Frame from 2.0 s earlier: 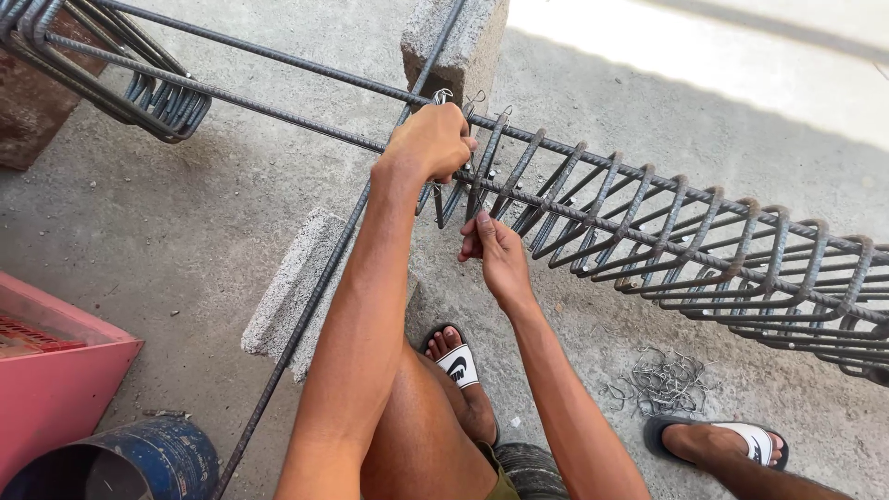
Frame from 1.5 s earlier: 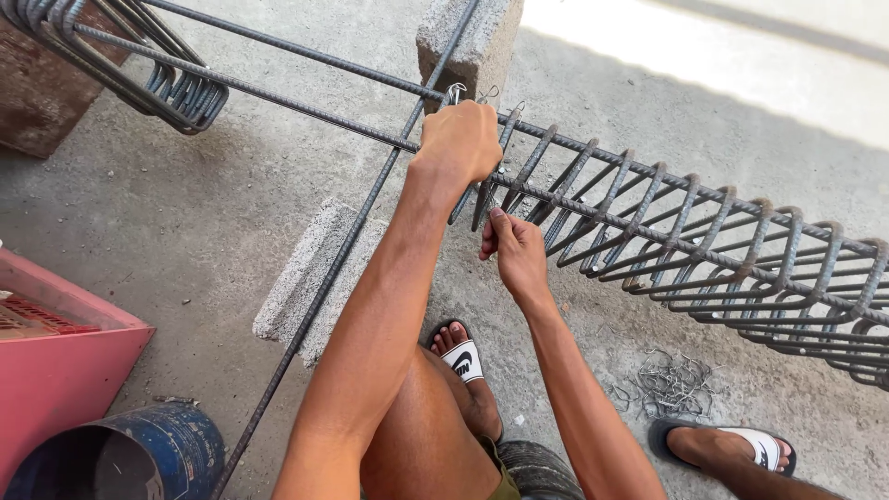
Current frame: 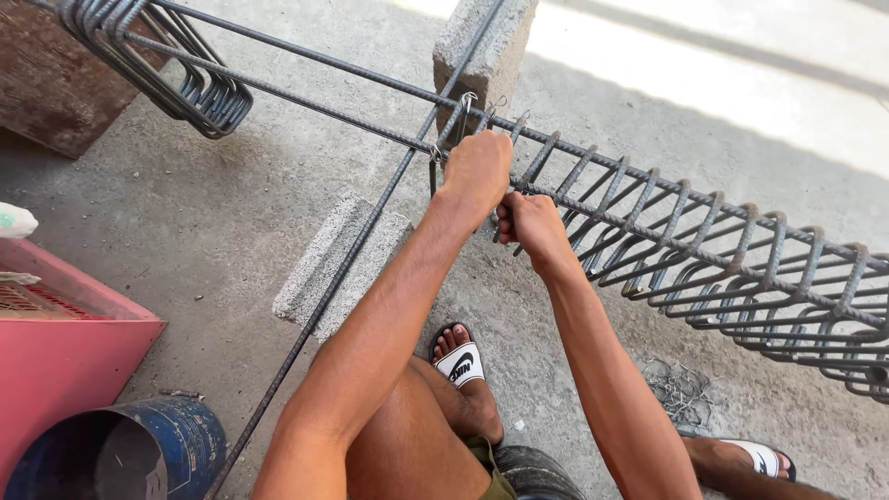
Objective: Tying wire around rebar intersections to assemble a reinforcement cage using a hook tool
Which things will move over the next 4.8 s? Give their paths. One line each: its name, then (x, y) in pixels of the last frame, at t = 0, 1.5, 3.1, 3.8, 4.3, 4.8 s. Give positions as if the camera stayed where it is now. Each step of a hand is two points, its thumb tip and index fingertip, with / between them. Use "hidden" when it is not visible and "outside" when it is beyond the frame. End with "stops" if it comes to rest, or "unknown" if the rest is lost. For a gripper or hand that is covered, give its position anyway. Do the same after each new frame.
steel rebar tying hook with pipe handle: hidden outside (865, 291) (525, 285) (533, 280) (543, 273)
short looped tie wire: (508, 190) hidden hidden (493, 174) stops
left hand: (489, 165)/(493, 166) (517, 181)/(480, 172) (510, 163)/(476, 158) (511, 167)/(476, 166) (508, 166)/(476, 163) (512, 168)/(485, 164)
right hand: (504, 197)/(498, 215) (732, 258)/(707, 269) (872, 343)/(871, 308) (556, 339)/(541, 308) (556, 334)/(544, 301) (572, 325)/(582, 311)

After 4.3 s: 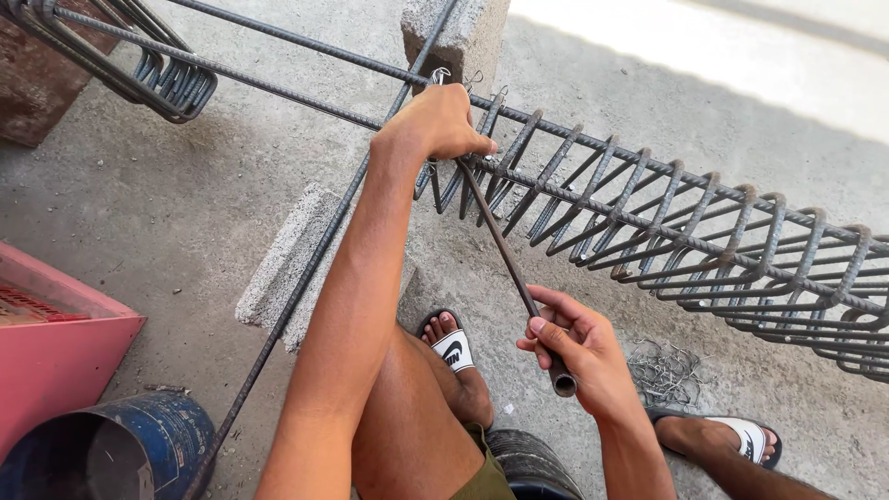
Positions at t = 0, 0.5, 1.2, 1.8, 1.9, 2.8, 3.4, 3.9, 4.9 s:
steel rebar tying hook with pipe handle: (514, 271) (524, 264) (517, 266) (515, 266) (513, 266) (504, 283) (511, 263) (542, 254) (556, 252)
left hand: (489, 152)/(456, 150) (494, 154)/(466, 151) (493, 154)/(475, 146) (488, 151)/(473, 152) (487, 143)/(474, 142) (478, 131)/(466, 135) (482, 132)/(462, 136) (476, 191)/(466, 151) (486, 159)/(467, 139)
right hand: (539, 324)/(528, 291) (556, 314)/(566, 300) (561, 344)/(536, 272) (542, 337)/(536, 274) (532, 338)/(531, 276) (509, 350)/(515, 292) (522, 324)/(524, 273) (550, 314)/(559, 263) (562, 311)/(569, 260)

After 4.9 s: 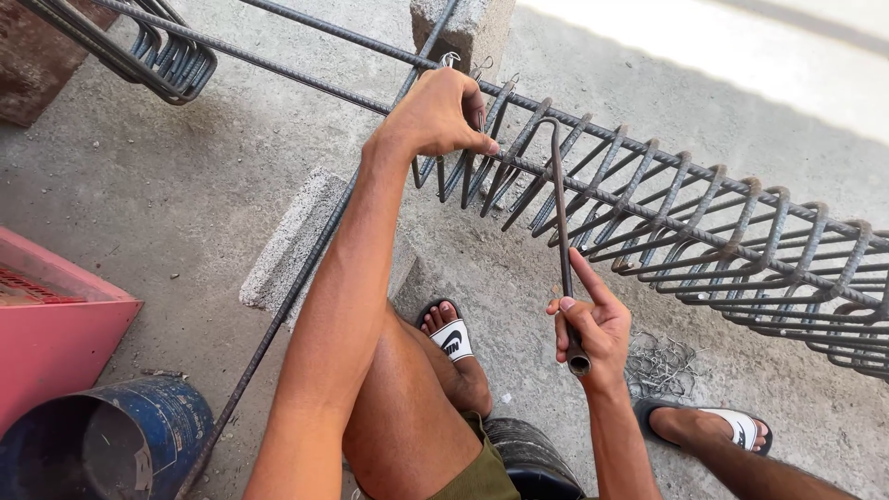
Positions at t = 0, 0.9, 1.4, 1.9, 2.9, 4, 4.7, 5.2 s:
steel rebar tying hook with pipe handle: (564, 246) (519, 161) (566, 189) (555, 202) (460, 163) (476, 167) (520, 166) (484, 156)
left hand: (494, 151)/(475, 130) (496, 163)/(474, 136) (501, 161)/(475, 133) (496, 137)/(475, 143) (429, 20)/(429, 38) (435, 28)/(434, 46) (438, 70)/(432, 88) outside/(410, 23)
right hand: (567, 305)/(575, 255) (517, 194)/(527, 156) (566, 229)/(574, 185) (554, 245)/(565, 200) (443, 225)/(465, 186) (455, 229)/(477, 194) (504, 218)/(529, 182) (454, 221)/(482, 185)

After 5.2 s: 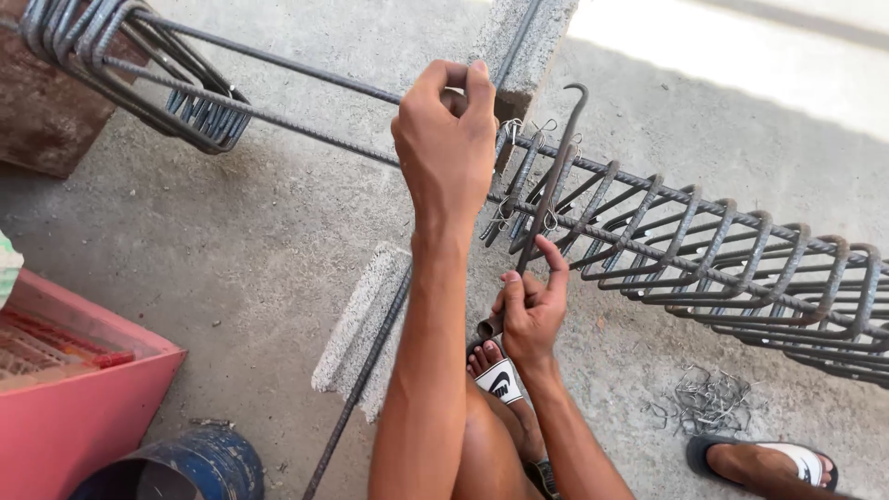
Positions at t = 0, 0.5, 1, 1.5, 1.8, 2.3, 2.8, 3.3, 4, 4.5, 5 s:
steel rebar tying hook with pipe handle: (542, 211) (557, 212) (642, 239) (660, 244) (613, 235) (616, 232) (614, 231) (605, 236) (610, 237) (597, 239) (560, 241)
left hand: (478, 72)/(487, 98) (498, 84)/(502, 110) (581, 224)/(561, 218) (565, 198)/(557, 194) (559, 203)/(551, 187) (575, 201)/(562, 189) (576, 203)/(562, 194) (564, 206)/(559, 209) (574, 171)/(555, 182) (564, 115)/(559, 115) (552, 107)/(541, 95)
right hand: (511, 278)/(540, 240) (529, 279)/(559, 246) (622, 288)/(649, 245) (647, 284)/(669, 241) (604, 275)/(619, 232) (607, 273)/(624, 229) (600, 278)/(617, 233) (596, 281)/(614, 237) (597, 286)/(615, 240) (570, 291)/(607, 243) (539, 301)/(563, 257)

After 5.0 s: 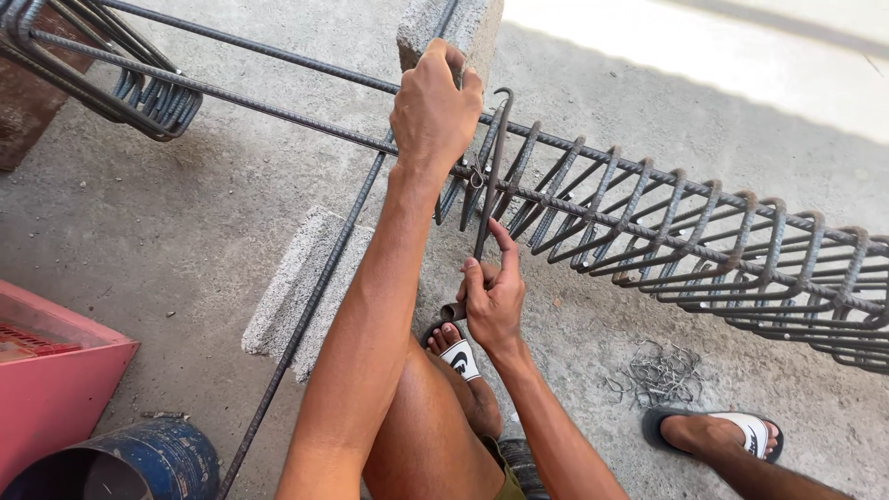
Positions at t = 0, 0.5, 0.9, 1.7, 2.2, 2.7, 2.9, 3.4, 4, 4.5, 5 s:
steel rebar tying hook with pipe handle: (489, 204) (510, 204) (545, 199) (502, 206) (623, 192) outside outside outside (886, 291) (878, 296) (854, 264)
left hand: (470, 75)/(460, 63) (468, 80)/(459, 71) (468, 84)/(458, 72) (465, 85)/(457, 75) (571, 101)/(564, 94) (730, 369)/(689, 371) (644, 406)/(640, 403) (617, 402)/(620, 396) (620, 393)/(621, 396) (621, 392)/(624, 391) (666, 415)/(662, 413)
right hand: (472, 263)/(493, 220) (491, 257)/(517, 219) (536, 240)/(548, 202) (487, 258)/(510, 219) (621, 253)/(628, 200) outside outside outside outside (887, 334)/(888, 293) (845, 316)/(852, 269)

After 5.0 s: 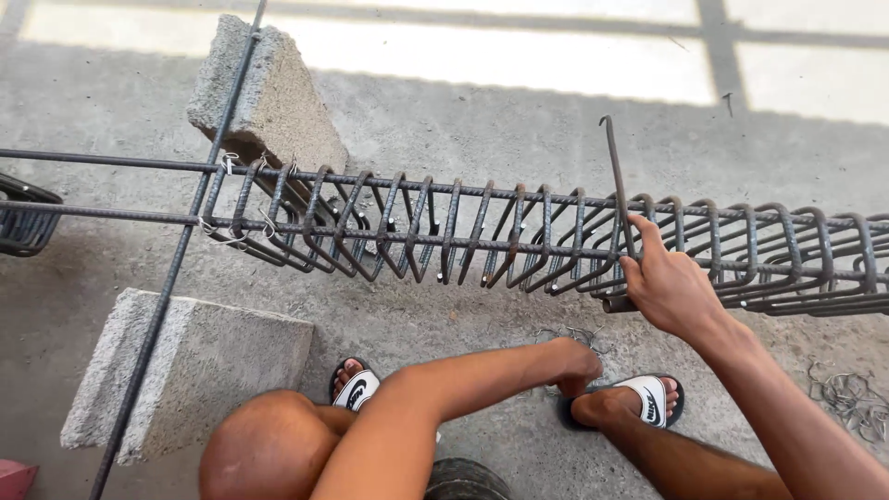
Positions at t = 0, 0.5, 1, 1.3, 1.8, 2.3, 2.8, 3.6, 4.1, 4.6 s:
short looped tie wire: hidden (580, 354) (553, 257) (548, 241) (528, 229) (529, 214) (533, 216) (524, 239) (530, 270) (530, 280)
left hand: (569, 386)/(567, 385) (578, 343)/(575, 343) (538, 238)/(538, 237) (549, 239)/(545, 236) (544, 231)/(535, 237) (530, 222)/(529, 210) (530, 224)/(533, 217) (505, 238)/(502, 256) (520, 256)/(501, 286) (516, 282)/(490, 306)
right hand: (624, 261)/(627, 219) (603, 247)/(615, 210) (568, 248)/(555, 258) (545, 257)/(542, 272) (517, 262)/(517, 265) (517, 244)/(519, 253) (538, 238)/(536, 232) (533, 256)/(519, 253) (539, 286)/(555, 291) (556, 277)/(555, 283)

